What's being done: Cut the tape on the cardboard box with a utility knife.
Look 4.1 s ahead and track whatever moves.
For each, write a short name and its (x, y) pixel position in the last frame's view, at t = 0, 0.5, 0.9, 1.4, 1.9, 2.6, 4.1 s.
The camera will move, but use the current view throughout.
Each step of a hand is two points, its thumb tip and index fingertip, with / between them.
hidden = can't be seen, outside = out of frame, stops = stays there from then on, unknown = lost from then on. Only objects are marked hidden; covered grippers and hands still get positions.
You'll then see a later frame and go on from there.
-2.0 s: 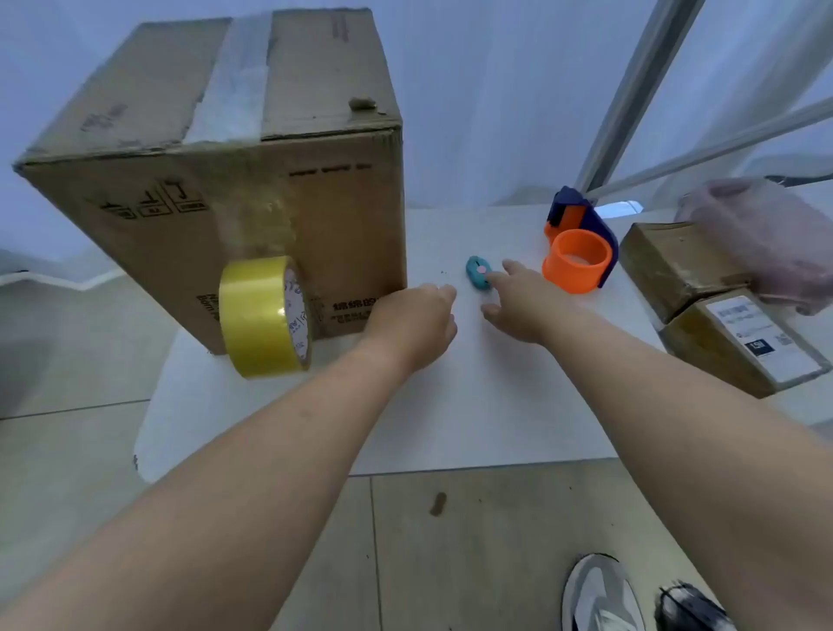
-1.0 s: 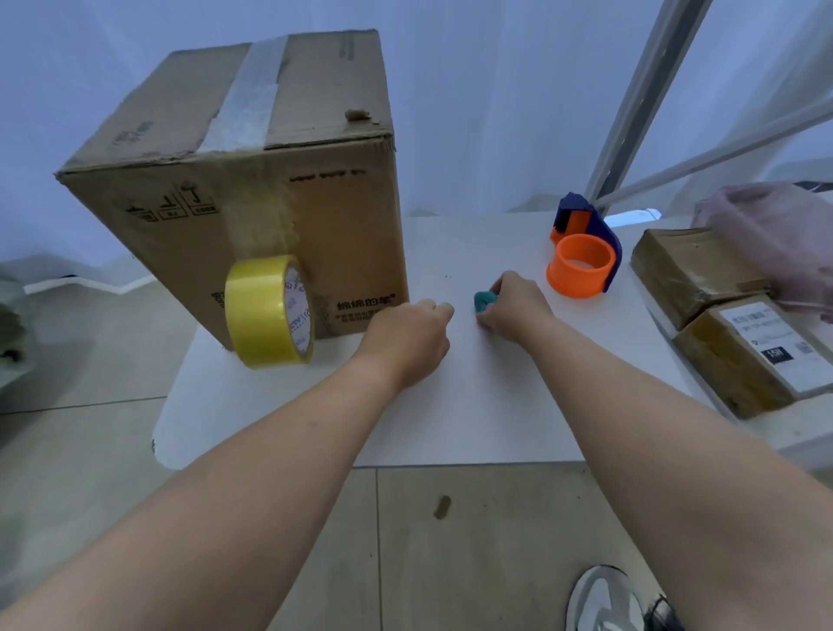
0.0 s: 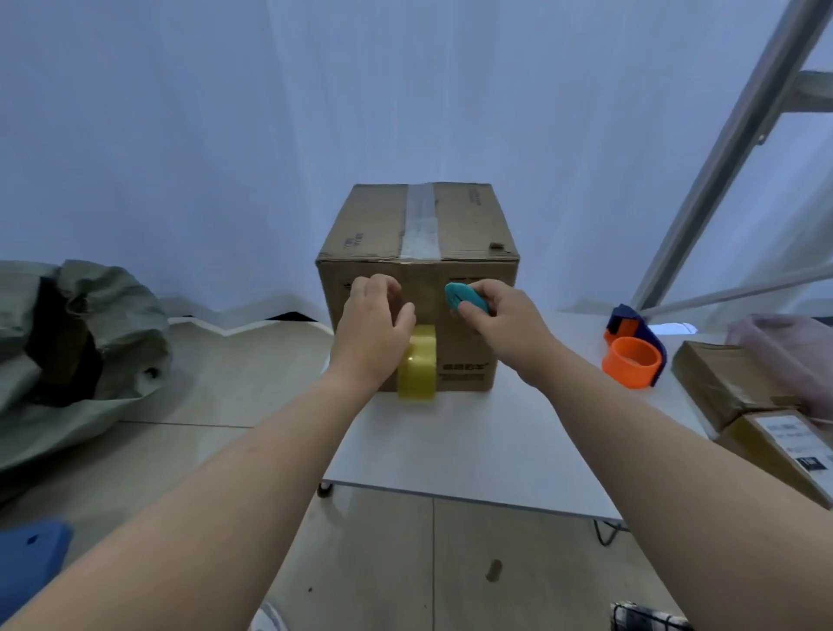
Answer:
small teal utility knife: (465, 298) (439, 300) (427, 309) (426, 305) (429, 304) (450, 307) (416, 322)
yellow packing tape roll: (416, 362) (418, 364) (422, 369) (428, 373) (426, 373) (417, 380) (415, 380)
left hand: (411, 298)/(400, 281) (412, 314)/(415, 315) (415, 320)/(416, 324) (422, 324)/(413, 341) (416, 332)/(414, 332) (420, 325)/(412, 330) (415, 327)/(416, 336)
right hand: (459, 301)/(457, 290) (433, 297)/(431, 293) (420, 305)/(421, 296) (420, 303)/(422, 293) (422, 302)/(422, 291) (441, 309)/(441, 298) (414, 323)/(416, 315)

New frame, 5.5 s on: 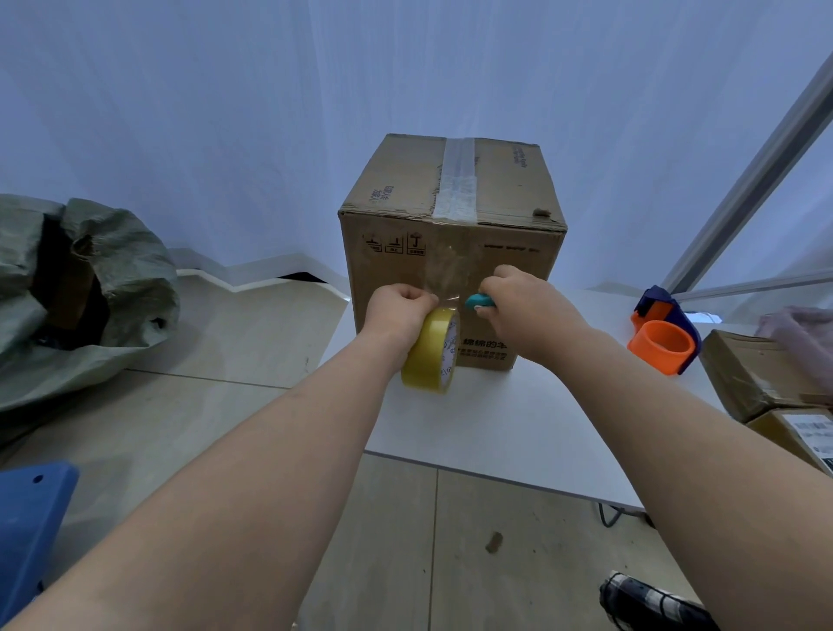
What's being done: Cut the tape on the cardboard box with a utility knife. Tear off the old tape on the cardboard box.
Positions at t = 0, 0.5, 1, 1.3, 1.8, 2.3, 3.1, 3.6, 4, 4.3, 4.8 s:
small teal utility knife: (480, 302) (461, 280) (465, 284) (470, 302) (609, 341) (653, 366) (647, 418) hidden hidden hidden hidden
yellow packing tape roll: (431, 349) (422, 365) (415, 377) (421, 377) (539, 389) (568, 338) (586, 380) (577, 360) stops
left hand: (438, 292)/(438, 300) (433, 308)/(435, 314) (427, 322)/(427, 326) (436, 323)/(438, 328) (568, 360)/(567, 349) (572, 352)/(598, 339) (598, 380)/(623, 344) (463, 344)/(467, 320) (428, 280)/(428, 196) (426, 270)/(426, 196) (404, 257)/(427, 194)
right hand: (476, 298)/(481, 294) (453, 275)/(453, 279) (459, 280)/(459, 273) (466, 302)/(463, 299) (606, 351)/(601, 343) (646, 368)/(647, 360) (642, 377)/(651, 376) (545, 300)/(543, 301) (456, 287)/(466, 304) (449, 286)/(458, 298) (451, 296)/(455, 304)

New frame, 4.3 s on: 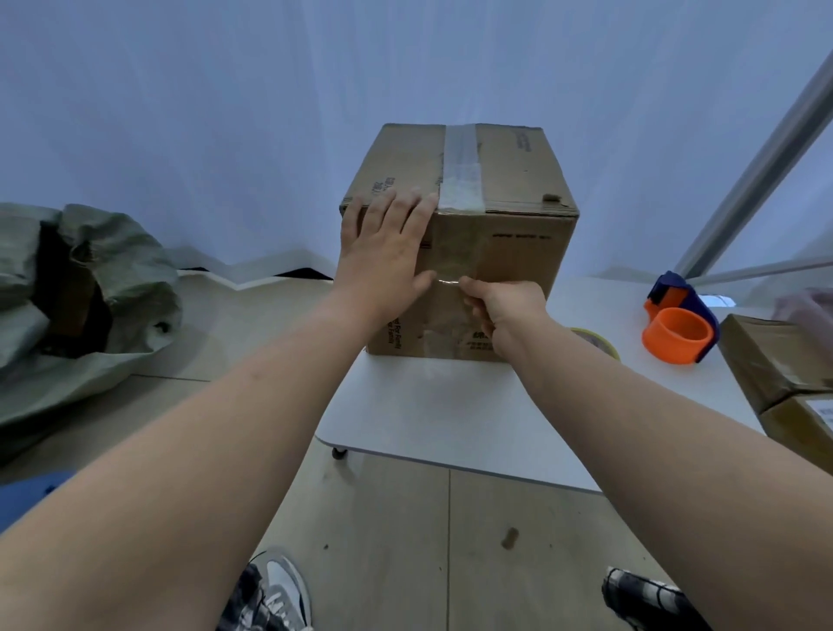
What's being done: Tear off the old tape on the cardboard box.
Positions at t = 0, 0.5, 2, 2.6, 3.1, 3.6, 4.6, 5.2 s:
large cardboard box: (457, 237) (457, 237) (472, 241) stops
left hand: (433, 265)/(430, 187) (409, 252)/(431, 186) (484, 232)/(490, 196) (481, 251)/(477, 204) (491, 258)/(469, 212) (474, 263)/(475, 202) (457, 292)/(445, 200) (460, 266)/(446, 210)
right hand: (457, 281)/(467, 293) (459, 292)/(464, 300) (476, 278)/(488, 301) (473, 276)/(483, 296) (475, 278)/(487, 300) (478, 287)/(486, 301) (467, 282)/(501, 202) (477, 270)/(502, 212)

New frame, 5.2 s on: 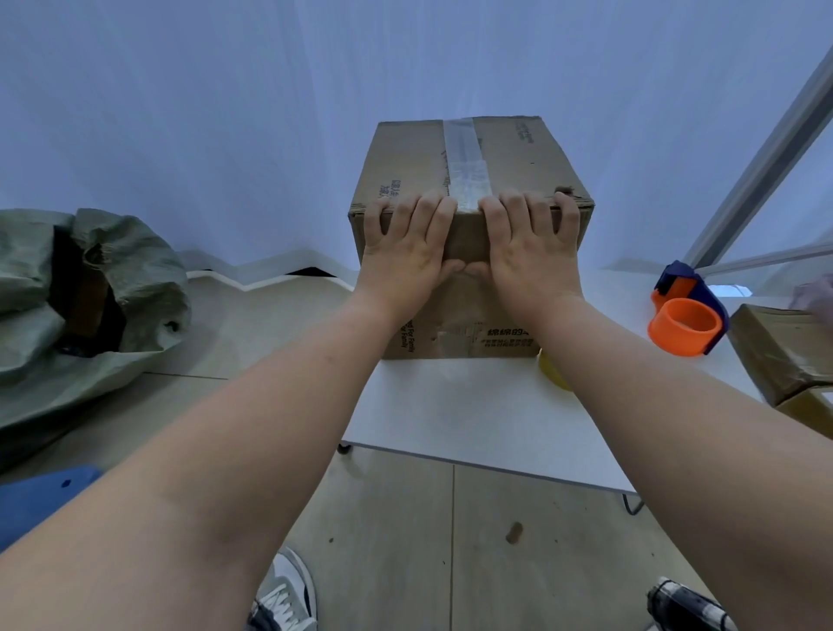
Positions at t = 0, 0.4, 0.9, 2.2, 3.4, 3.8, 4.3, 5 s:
yellow packing tape roll: (562, 367) (562, 367) (562, 367) (562, 367) (600, 361) (602, 354) (606, 337) (611, 336)
large cardboard box: (469, 234) (470, 232) (467, 234) (436, 234) stops
left hand: (455, 261)/(438, 205) (483, 228)/(469, 174) (469, 295)/(470, 193) (458, 264)/(448, 186) (596, 374)/(592, 351) (605, 364)/(592, 364) (623, 329)/(603, 334) (629, 322)/(597, 315)
right hand: (471, 264)/(495, 205) (484, 265)/(495, 201) (514, 261)/(522, 188) (497, 242)/(515, 198) (635, 398)/(651, 350) (598, 377)/(610, 336) (636, 302)/(632, 306) (644, 308)/(640, 310)

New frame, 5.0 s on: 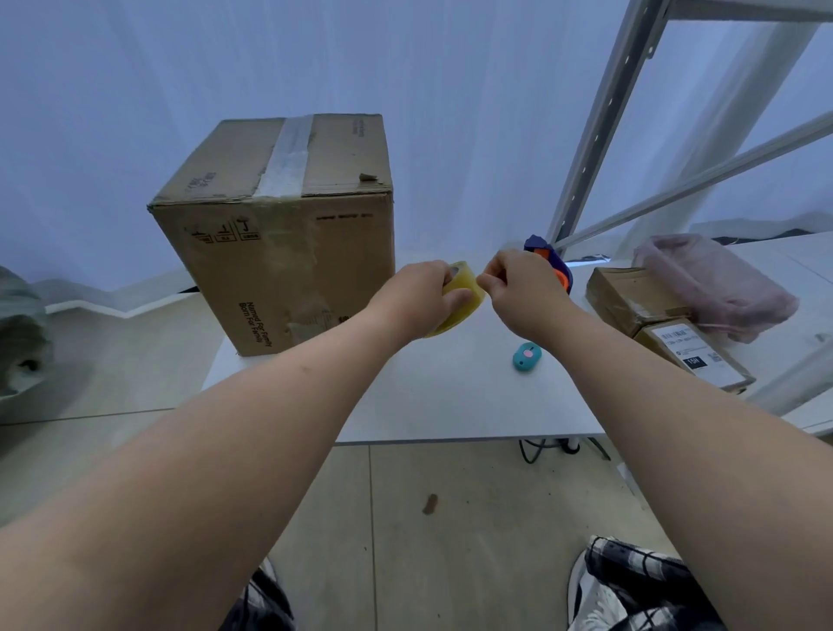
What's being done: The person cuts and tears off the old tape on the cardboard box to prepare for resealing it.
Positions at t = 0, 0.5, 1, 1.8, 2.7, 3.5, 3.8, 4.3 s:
yellow packing tape roll: (453, 298) (449, 311) (463, 294) (444, 311) (434, 319) (429, 344) (427, 338) (420, 336)
left hand: (470, 285)/(449, 283) (468, 286)/(445, 280) (492, 298)/(467, 261) (458, 284)/(443, 291) (462, 295)/(443, 274) (457, 277)/(459, 277) (460, 273)/(464, 278) (459, 271)/(452, 274)
right hand: (481, 271)/(481, 274) (473, 267)/(482, 271) (488, 268)/(494, 275) (487, 244)/(496, 253) (478, 260)/(473, 266) (483, 264)/(467, 255) (476, 256)/(471, 256) (450, 271)/(449, 266)

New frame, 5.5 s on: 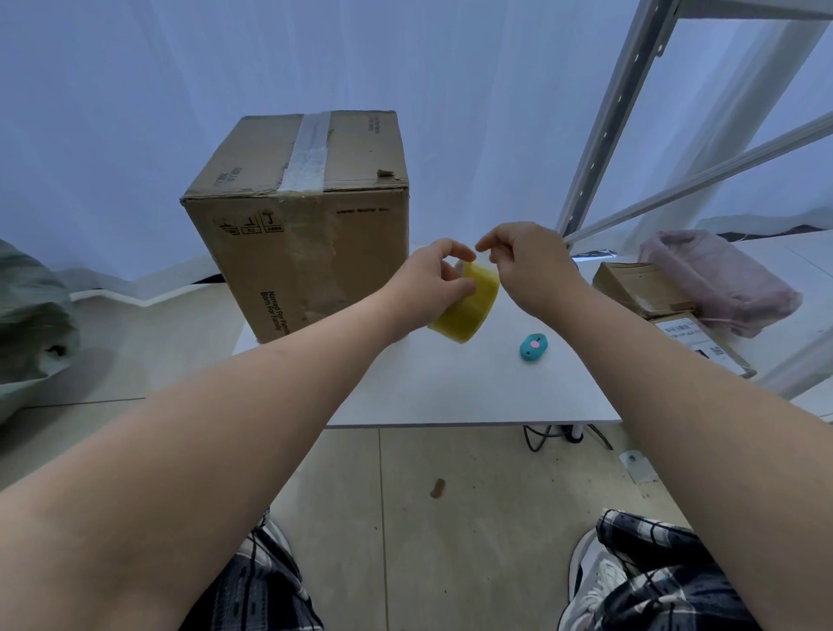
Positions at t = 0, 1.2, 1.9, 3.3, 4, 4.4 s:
yellow packing tape roll: (463, 302) (451, 272) (462, 281) (481, 278) (465, 266) (443, 264)
left hand: (478, 280)/(476, 256) (472, 270)/(461, 226) (483, 283)/(474, 241) (501, 282)/(483, 261) (473, 271)/(472, 263) (453, 276)/(454, 264)
right hand: (501, 238)/(479, 238) (486, 235)/(496, 264) (508, 252)/(492, 248) (500, 252)/(499, 258) (492, 273)/(492, 263) (495, 281)/(488, 276)

